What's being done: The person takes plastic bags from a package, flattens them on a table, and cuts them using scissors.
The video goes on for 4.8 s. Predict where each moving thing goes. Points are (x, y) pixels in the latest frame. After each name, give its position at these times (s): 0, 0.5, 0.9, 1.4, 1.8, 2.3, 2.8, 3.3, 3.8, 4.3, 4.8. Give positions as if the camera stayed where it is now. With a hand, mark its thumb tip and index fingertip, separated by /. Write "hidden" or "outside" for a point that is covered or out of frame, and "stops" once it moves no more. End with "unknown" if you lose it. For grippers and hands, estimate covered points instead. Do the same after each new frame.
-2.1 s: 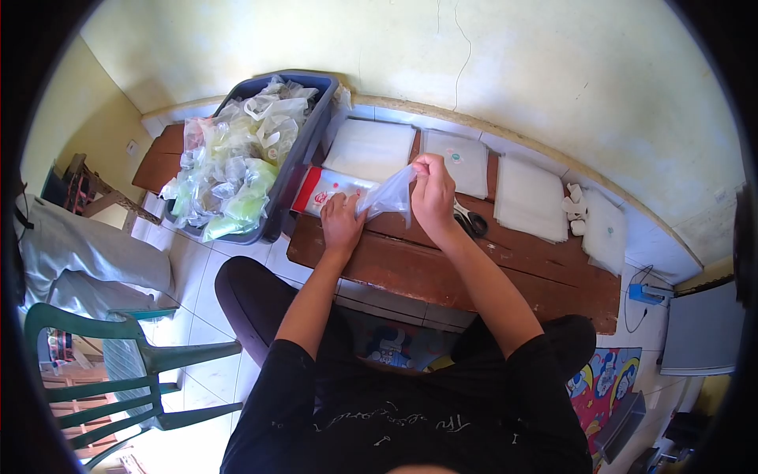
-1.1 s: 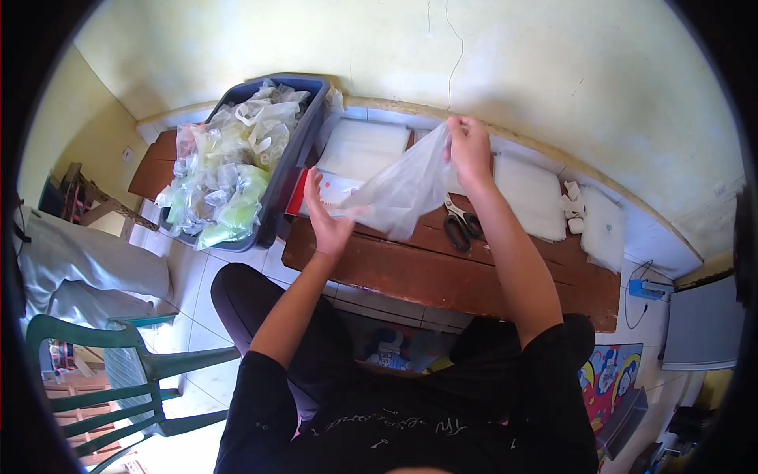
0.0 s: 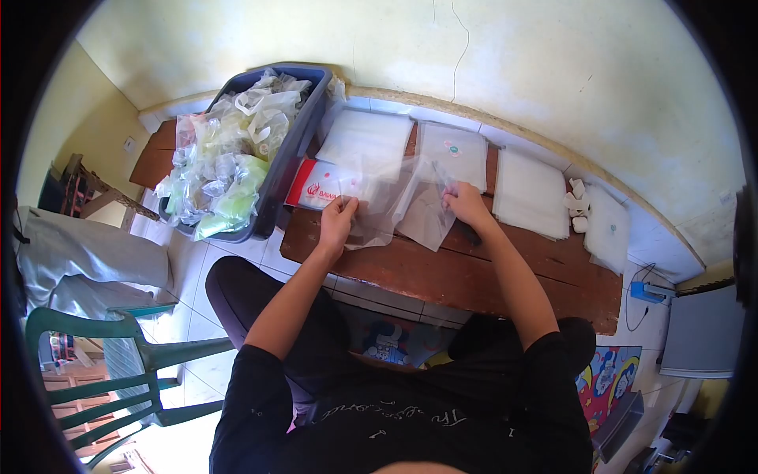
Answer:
clear plastic bag: (399, 201) (413, 192) (437, 218) (423, 233) (419, 240) (429, 238) (432, 255) (420, 256) (421, 243) (419, 247) (423, 242)
left hand: (355, 199)/(360, 201) (330, 192)/(332, 195) (369, 225)/(367, 225) (381, 230)/(382, 237) (378, 233)/(382, 240) (414, 208)/(400, 197) (449, 199)/(446, 188) (432, 187)/(430, 181) (429, 177)/(427, 164) (379, 234)/(376, 223) (370, 239)/(366, 222)
right hand: (446, 196)/(445, 197) (486, 171)/(485, 174) (511, 174)/(513, 174) (393, 230)/(394, 208) (425, 205)/(426, 194) (460, 184)/(465, 167) (463, 216)/(466, 195) (454, 238)/(456, 219) (461, 240)/(460, 220) (441, 232)/(441, 210) (392, 268)/(387, 245)

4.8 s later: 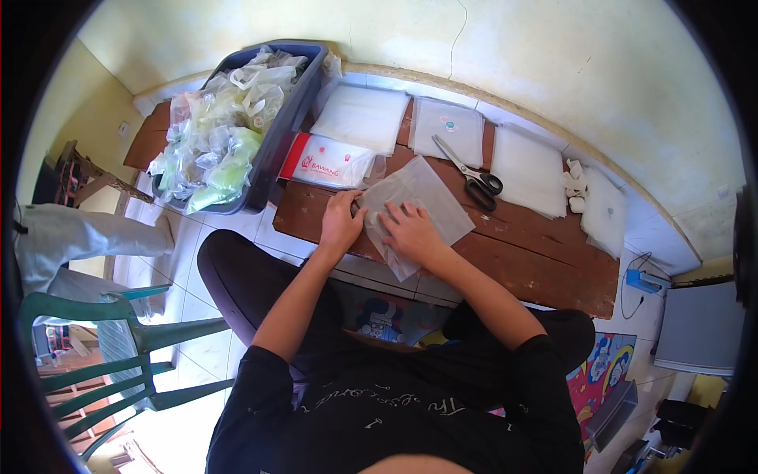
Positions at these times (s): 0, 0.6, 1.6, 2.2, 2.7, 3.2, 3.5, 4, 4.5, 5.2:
red and white package of bags: (328, 162) (328, 162) (334, 159) (308, 187) stops
left hand: (364, 210)/(360, 194) (364, 207)/(361, 196) (347, 184)/(349, 171) (326, 189)/(335, 171) (340, 181)/(332, 167) (367, 206)/(363, 191) (366, 209)/(362, 195) (363, 208)/(353, 198) stops
right hand: (387, 240)/(381, 217) (390, 225)/(389, 214) (370, 162)/(376, 163) (352, 151)/(355, 136) (357, 174)/(354, 158) (426, 184)/(430, 169) (431, 190)/(433, 174) stops

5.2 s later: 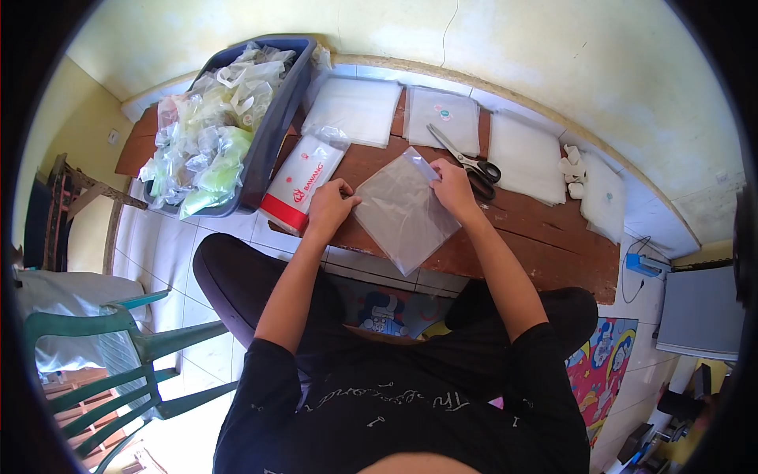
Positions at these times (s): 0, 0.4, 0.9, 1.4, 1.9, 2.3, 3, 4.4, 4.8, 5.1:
clear plastic bag: (407, 211) (408, 211) (408, 211) (403, 202) (396, 196) stops
left hand: (357, 200)/(347, 195) (357, 197)/(345, 194) (358, 199)/(346, 198) (355, 185)/(348, 187) (349, 179)/(342, 168) (342, 177)/(337, 167) (334, 174)/(327, 159) (381, 205)/(367, 180) (394, 198)/(379, 173) (394, 198)/(378, 173)
right hand: (432, 183)/(432, 169) (434, 179)/(435, 163) (435, 180)/(437, 162) (434, 174)/(435, 157) (421, 166)/(419, 147) (386, 177)/(388, 156) (386, 179)/(387, 156) unknown

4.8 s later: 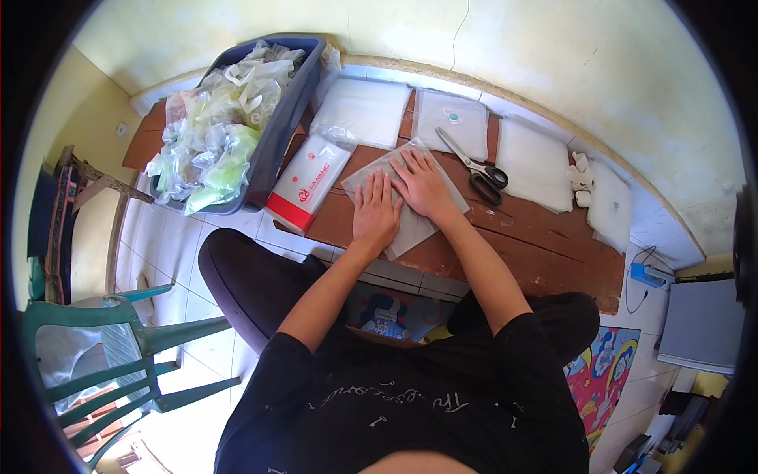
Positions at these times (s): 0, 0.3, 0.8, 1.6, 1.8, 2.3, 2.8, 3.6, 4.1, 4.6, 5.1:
black-handled scissors: (473, 166) (473, 166) (473, 166) (466, 161) (472, 166) (475, 170) (487, 190) (503, 240) (503, 239) (499, 236) (506, 244)
right hand: (394, 181)/(395, 159) (393, 182)/(395, 160) (394, 182)/(394, 159) (460, 167)/(457, 153) (486, 177)/(480, 165) (485, 176)/(485, 174) (492, 207)/(497, 190) (511, 261)/(517, 243) (510, 258)/(517, 242) (506, 255)/(515, 238) (511, 264)/(522, 249)

